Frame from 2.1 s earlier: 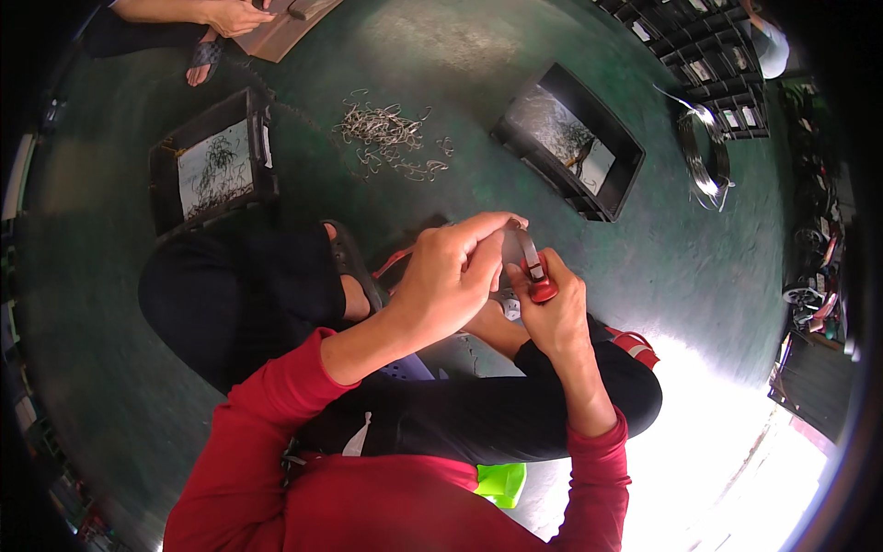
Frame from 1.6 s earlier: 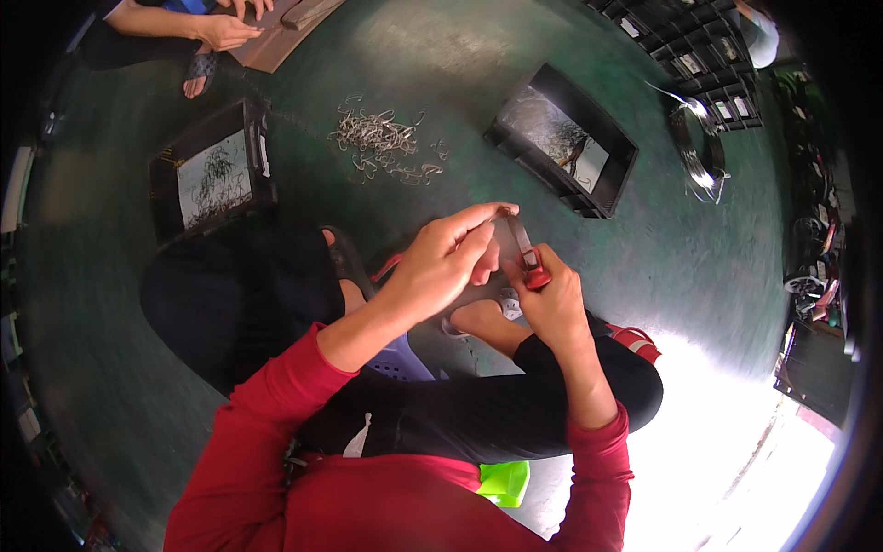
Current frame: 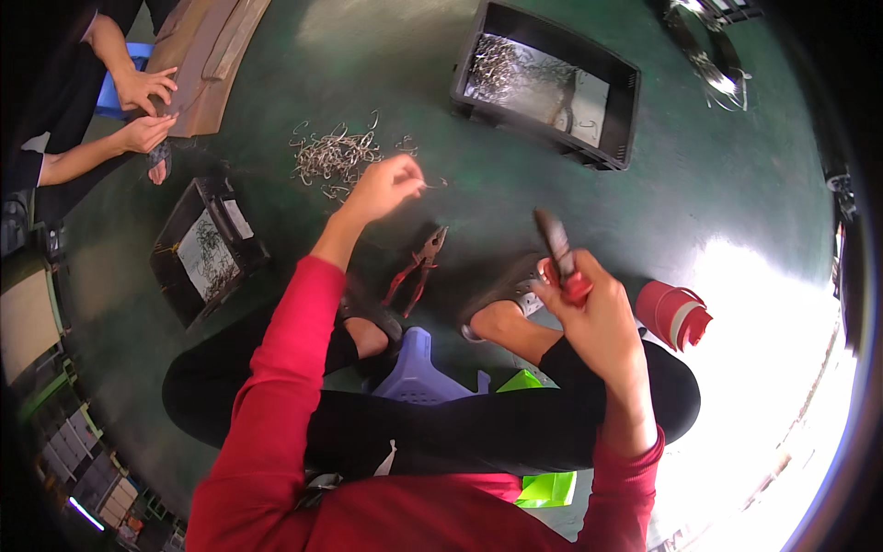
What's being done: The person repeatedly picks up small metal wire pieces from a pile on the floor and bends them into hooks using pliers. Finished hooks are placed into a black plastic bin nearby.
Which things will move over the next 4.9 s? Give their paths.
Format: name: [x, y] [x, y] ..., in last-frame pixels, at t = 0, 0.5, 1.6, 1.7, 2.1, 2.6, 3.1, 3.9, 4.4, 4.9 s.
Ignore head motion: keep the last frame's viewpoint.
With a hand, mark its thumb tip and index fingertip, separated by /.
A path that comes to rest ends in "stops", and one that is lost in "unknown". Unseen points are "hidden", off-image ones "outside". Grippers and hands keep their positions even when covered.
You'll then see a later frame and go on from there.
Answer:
red-handled cutting pliers: [568, 273] [568, 271] [494, 320] [494, 321] [501, 317] [503, 313] [508, 304] [517, 308] [496, 321] [502, 320]
small metal wire hook: [433, 185] [499, 282] [426, 267] [426, 268] [430, 262] [419, 269] [425, 268] [427, 269] [426, 275] [431, 276]
left hand: [412, 186]/[410, 181] [504, 262]/[513, 254] [390, 276]/[412, 259] [387, 277]/[409, 261] [392, 292]/[414, 274] [391, 295]/[425, 285] [398, 291]/[428, 280] [397, 280]/[427, 264] [399, 295]/[437, 280] [406, 299]/[442, 285]
right hand: [544, 299]/[562, 279] [517, 299]/[531, 267] [467, 350]/[478, 330] [467, 349]/[478, 330] [473, 343]/[497, 326] [490, 346]/[506, 304] [516, 311]/[522, 295] [510, 329]/[527, 309] [473, 353]/[485, 329] [471, 353]/[499, 333]

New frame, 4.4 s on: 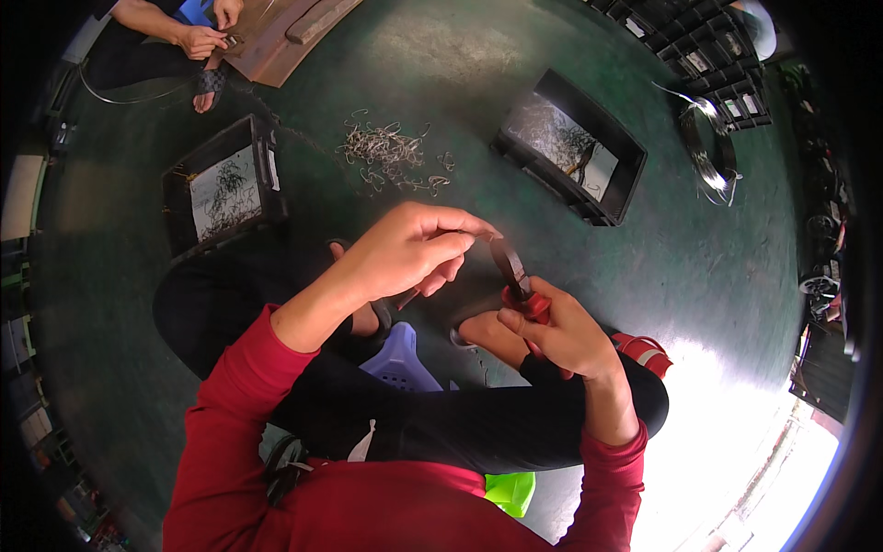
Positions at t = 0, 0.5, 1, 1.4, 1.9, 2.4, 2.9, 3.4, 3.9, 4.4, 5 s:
red-handled cutting pliers: [521, 293] [526, 293] [527, 295] [528, 291] [502, 303] [522, 285] [516, 284] [520, 285] [517, 294] [518, 295] [530, 289]
small metal wire hook: [483, 237] [485, 240] [492, 248] [495, 243] [482, 223] [473, 216] [493, 207] [490, 221] [487, 224] [489, 222] [482, 235]
left hand: [468, 239]/[495, 240] [471, 245]/[495, 247] [470, 260]/[485, 258] [472, 260]/[485, 264] [467, 195]/[490, 202] [457, 178]/[485, 186] [472, 213]/[482, 207] [474, 231]/[493, 217] [474, 228]/[494, 216] [472, 227]/[492, 214] [467, 238]/[489, 239]
right hand: [501, 313]/[507, 302] [498, 314]/[517, 308] [498, 306]/[518, 300] [504, 294]/[523, 289] [480, 321]/[471, 312] [500, 297]/[512, 290] [493, 302]/[499, 292] [497, 297]/[514, 295] [493, 309]/[502, 297] [493, 309]/[501, 300] [509, 319]/[535, 287]

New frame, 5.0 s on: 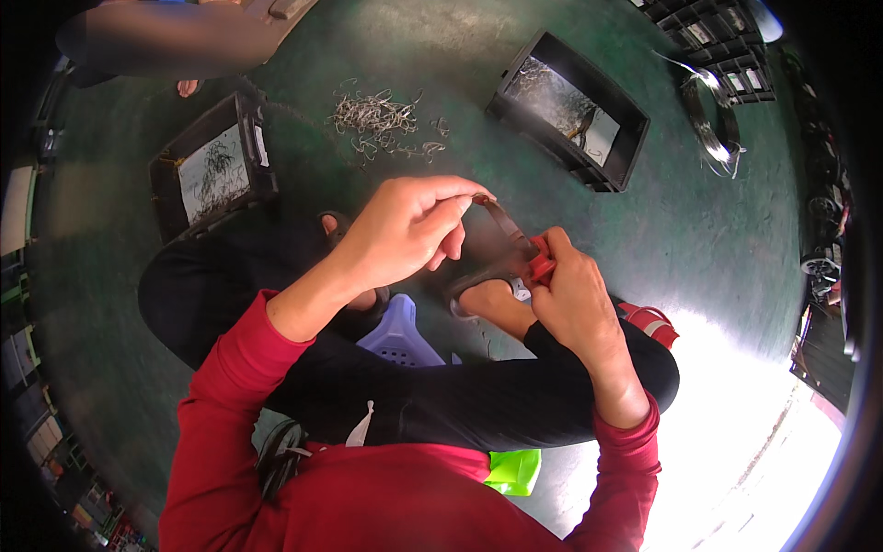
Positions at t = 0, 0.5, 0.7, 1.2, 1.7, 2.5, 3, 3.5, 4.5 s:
red-handled cutting pliers: [534, 255] [536, 247] [538, 245] [542, 244] [546, 248] [531, 248] [526, 254] [500, 254] [496, 277]
small metal wire hook: [480, 197] [476, 201] [475, 201] [469, 174] [466, 177] [480, 188] [479, 184] [470, 176] [470, 179]
left hand: [464, 201]/[488, 201] [464, 204]/[482, 205] [462, 205]/[481, 205] [457, 183]/[475, 191] [459, 186]/[468, 199] [466, 205]/[471, 202] [466, 202]/[485, 182] [457, 170]/[492, 155] [463, 180]/[500, 166]
right hand: [512, 288]/[539, 254] [520, 277]/[551, 240] [550, 264]/[555, 237] [535, 265]/[548, 231] [530, 269]/[542, 237] [520, 264]/[537, 248] [509, 263]/[528, 255] [476, 267]/[496, 265] [473, 283]/[470, 315]

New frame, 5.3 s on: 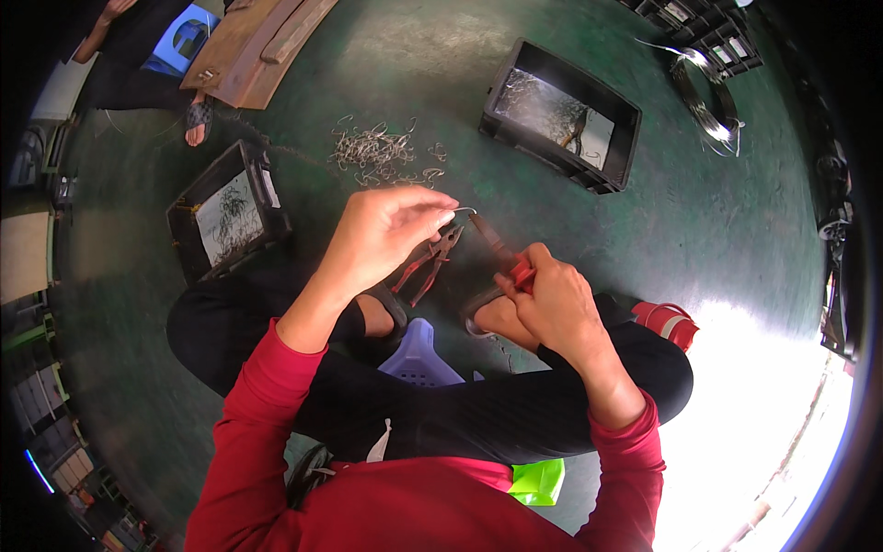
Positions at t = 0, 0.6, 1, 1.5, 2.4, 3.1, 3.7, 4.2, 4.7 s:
red-handled cutting pliers: [513, 264] [487, 285] [520, 268] [511, 274] [516, 268] [520, 266] [524, 258] [523, 250] [508, 263]
small metal wire hook: [465, 210] [448, 197] [444, 211] [456, 236] [477, 212] [477, 208] [474, 212] [475, 206] [475, 190]
left hand: [443, 218]/[451, 208] [454, 199]/[463, 184] [444, 213]/[457, 225] [445, 243]/[453, 264] [445, 211]/[457, 225] [451, 212]/[466, 247] [449, 221]/[463, 259] [454, 214]/[468, 248] [449, 190]/[450, 185]
right hand: [505, 279]/[528, 270] [464, 304]/[471, 305] [506, 283]/[519, 261] [526, 285]/[521, 257] [498, 282]/[517, 265] [501, 274]/[523, 262] [525, 260]/[534, 245] [526, 259]/[532, 239] [484, 277]/[504, 263]

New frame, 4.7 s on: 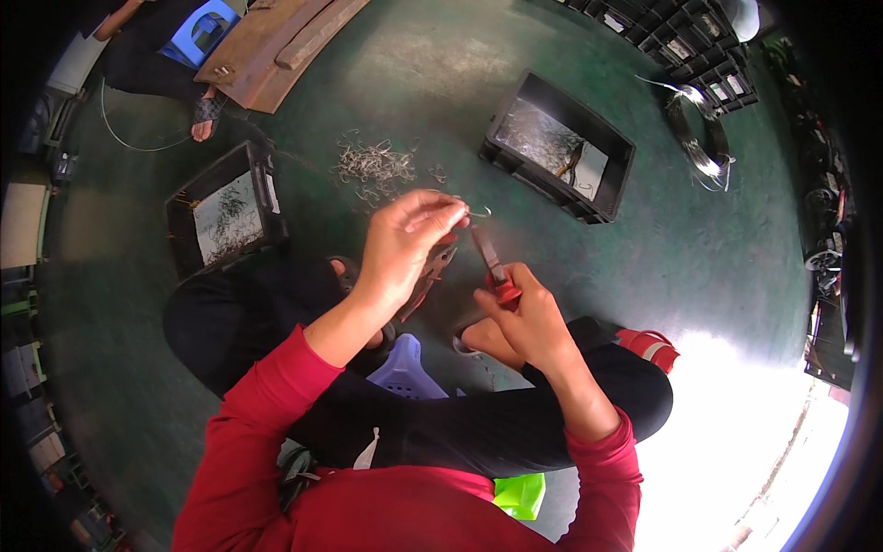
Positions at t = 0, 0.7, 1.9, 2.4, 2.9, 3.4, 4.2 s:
red-handled cutting pliers: [502, 283] [496, 343] [549, 274] [511, 303] [498, 304] stops
small metal wire hook: [479, 213] [540, 120] hidden hidden hidden hidden hidden
small metal wire hook: hidden hidden [469, 182] [455, 226] [452, 247] stops
left hand: [455, 210]/[456, 206] [542, 126]/[529, 104] [466, 166]/[471, 172] [454, 230]/[468, 233] [437, 249]/[457, 243] [434, 245]/[451, 234] [432, 245]/[449, 234]
right hand: [479, 295]/[498, 283] [511, 351]/[509, 327] [530, 281]/[535, 279] [493, 323]/[500, 311] [478, 326]/[488, 318] [480, 312]/[496, 303] [476, 319]/[495, 309]

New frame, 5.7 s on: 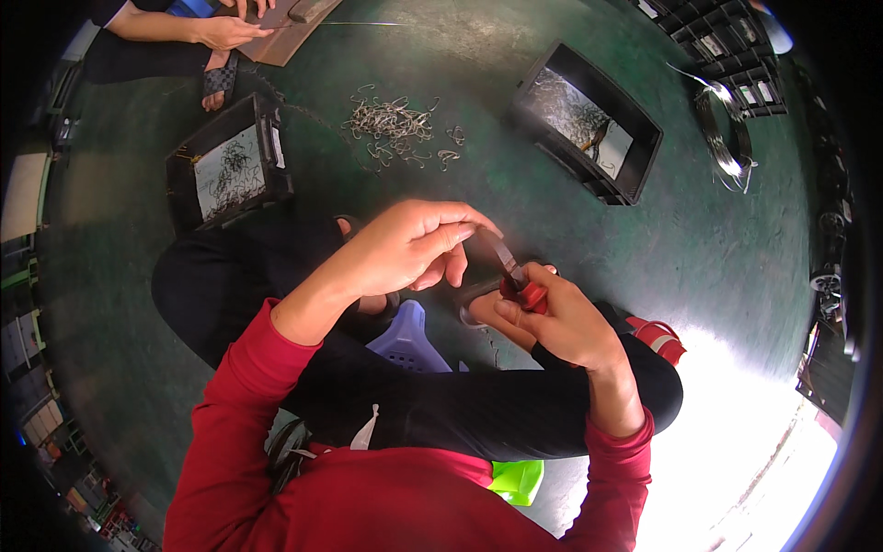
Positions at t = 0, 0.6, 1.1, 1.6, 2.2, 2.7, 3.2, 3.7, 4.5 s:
red-handled cutting pliers: [520, 283] [520, 287] [520, 292] [521, 292] [530, 281] [530, 280] [529, 276] [532, 269] [494, 291]
small metal wire hook: [479, 226] [485, 224] [490, 231] [492, 229] [492, 233] [493, 233] [493, 231] [473, 206] [471, 193]
left hand: [469, 224]/[495, 238] [470, 221]/[498, 233] [470, 230]/[500, 242] [473, 229]/[504, 241] [469, 237]/[483, 241] [463, 242]/[474, 248] [467, 244]/[472, 249] [461, 217]/[472, 227] [453, 192]/[467, 180]
right hand: [498, 307]/[511, 293] [496, 308]/[505, 299] [495, 311]/[503, 300] [496, 310]/[502, 306] [503, 291]/[521, 282] [502, 283]/[524, 278] [493, 292]/[526, 268] [504, 294]/[522, 275] [471, 310]/[456, 311]

